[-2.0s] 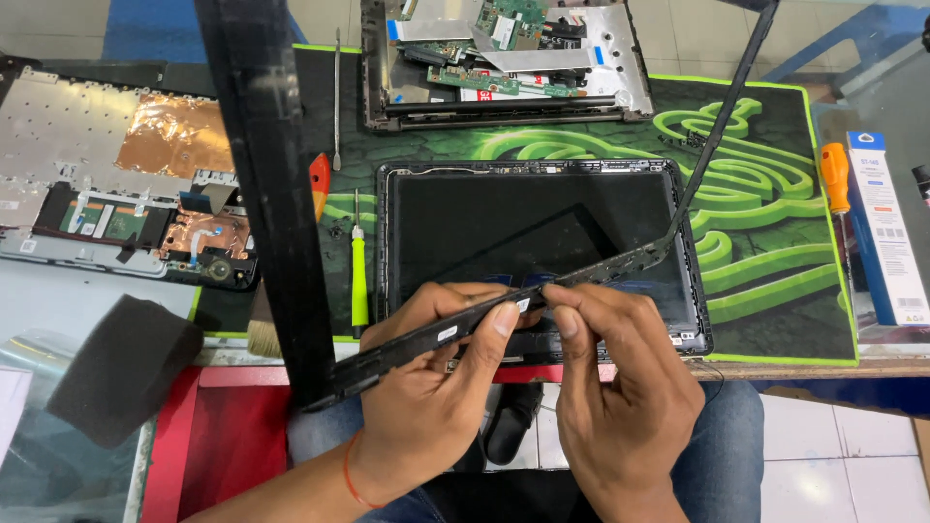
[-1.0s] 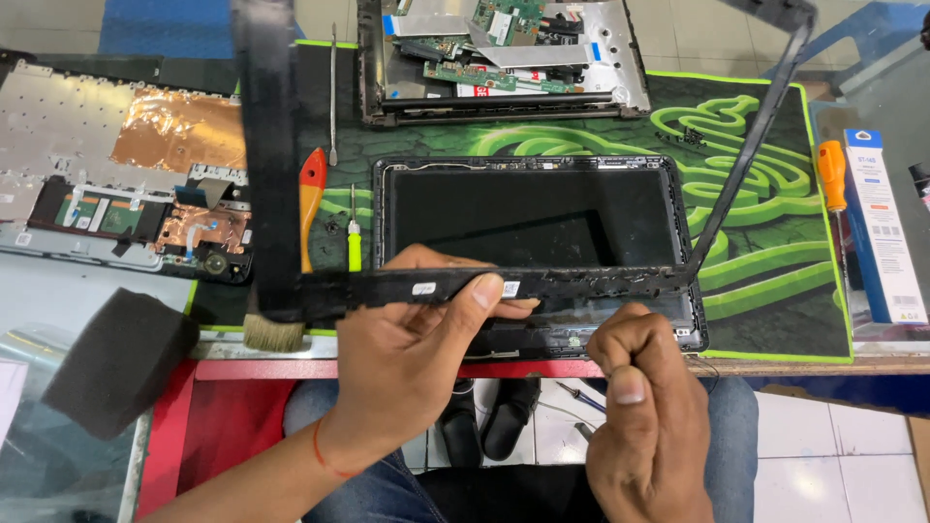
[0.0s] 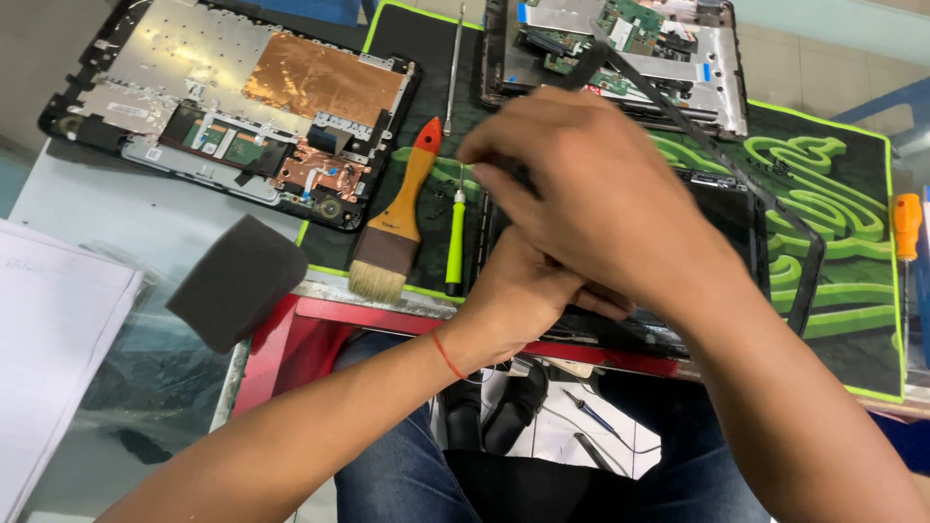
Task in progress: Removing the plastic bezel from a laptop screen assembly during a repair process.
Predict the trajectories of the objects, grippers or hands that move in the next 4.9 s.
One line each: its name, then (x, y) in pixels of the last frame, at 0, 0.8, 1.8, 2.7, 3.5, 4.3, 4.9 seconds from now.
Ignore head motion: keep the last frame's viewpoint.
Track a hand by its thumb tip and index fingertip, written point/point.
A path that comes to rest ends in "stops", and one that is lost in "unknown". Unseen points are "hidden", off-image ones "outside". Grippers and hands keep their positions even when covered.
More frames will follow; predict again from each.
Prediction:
black plastic screen bezel: (639, 84) (608, 289) (609, 298) (607, 288) (595, 278) stops
left hand: (608, 259)/(622, 268) (665, 294)/(672, 291) (665, 296)/(667, 286) (658, 293)/(657, 287) (646, 282)/(645, 276) (648, 287)/(649, 281) (644, 279)/(643, 269)
right hand: (481, 178)/(478, 165) (674, 315)/(706, 284) (676, 289)/(685, 292) (678, 289)/(682, 283) (661, 277)/(666, 275) (668, 283)/(665, 276) (667, 267)/(669, 267)

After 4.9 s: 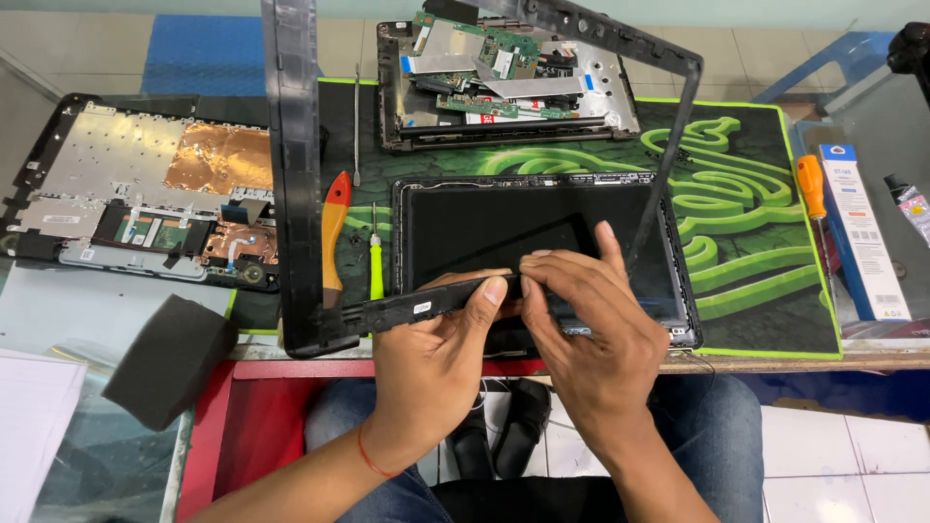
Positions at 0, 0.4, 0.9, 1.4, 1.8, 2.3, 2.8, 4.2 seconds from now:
black plastic screen bezel: (458, 296) (464, 315) (459, 313) (465, 325) (462, 321) (454, 312) (463, 328) (465, 331)
left hand: (497, 292)/(507, 280) (508, 301)/(519, 282) (504, 301)/(517, 284) (508, 306)/(516, 280) (503, 302)/(509, 282) (499, 297)/(510, 278) (505, 307)/(515, 283) (509, 311)/(517, 287)
right hand: (527, 275)/(524, 276) (532, 268)/(537, 279) (544, 274)/(546, 279) (530, 286)/(545, 274) (527, 277)/(531, 282) (544, 283)/(544, 280) (530, 281)/(533, 280) (539, 280)/(542, 292)

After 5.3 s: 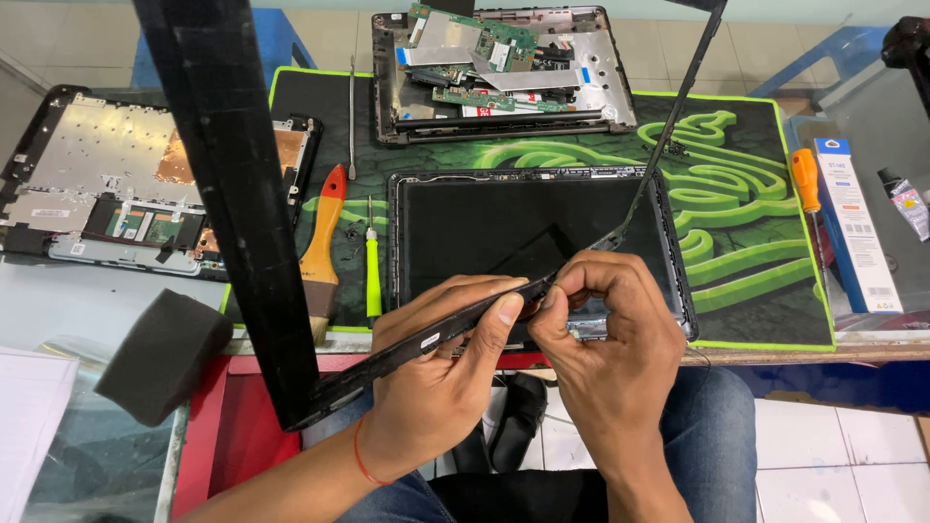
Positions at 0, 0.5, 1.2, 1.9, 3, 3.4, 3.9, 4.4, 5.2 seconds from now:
black plastic screen bezel: (465, 321) (463, 313) (465, 325) (470, 327) (468, 324) (469, 323) (469, 324) (475, 344) (486, 363)
left hand: (514, 305)/(525, 286) (511, 299)/(522, 285) (511, 307)/(521, 285) (519, 313)/(531, 296) (522, 315)/(537, 303) (525, 316)/(541, 306) (519, 305)/(529, 290) (528, 316)/(537, 295) (528, 327)/(532, 301)
right hand: (557, 285)/(559, 294) (559, 285)/(558, 288) (543, 276)/(548, 284) (567, 285)/(572, 289) (581, 291)/(582, 295) (588, 291)/(588, 295) (584, 296)/(573, 275) (555, 297)/(576, 273) (553, 284)/(554, 285)

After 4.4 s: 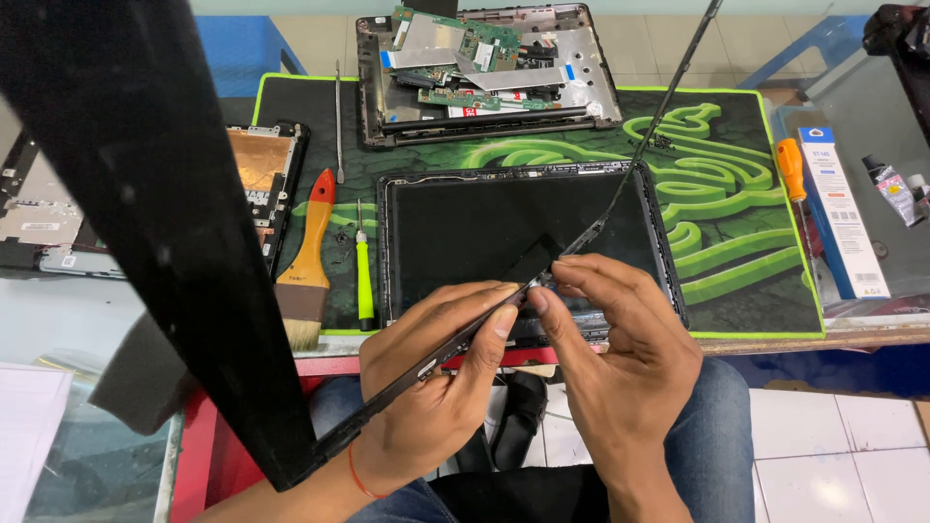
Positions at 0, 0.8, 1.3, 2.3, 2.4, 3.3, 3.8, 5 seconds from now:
black plastic screen bezel: (459, 343) (472, 361) (441, 316) (509, 286) (512, 290) (514, 289) (505, 263) (473, 257)
left hand: (509, 313)/(519, 292) (511, 324)/(514, 298) (488, 295)/(501, 281) (462, 269)/(437, 309) (471, 262)/(451, 303) (488, 265)/(494, 290) (474, 248)/(492, 269) (612, 274)/(612, 281)
right hand: (538, 294)/(559, 269) (538, 281)/(538, 282) (540, 274)/(540, 277) (347, 232)/(342, 245) (325, 235)/(328, 252) (295, 234)/(302, 253) (655, 308)/(628, 280) (618, 291)/(598, 237)

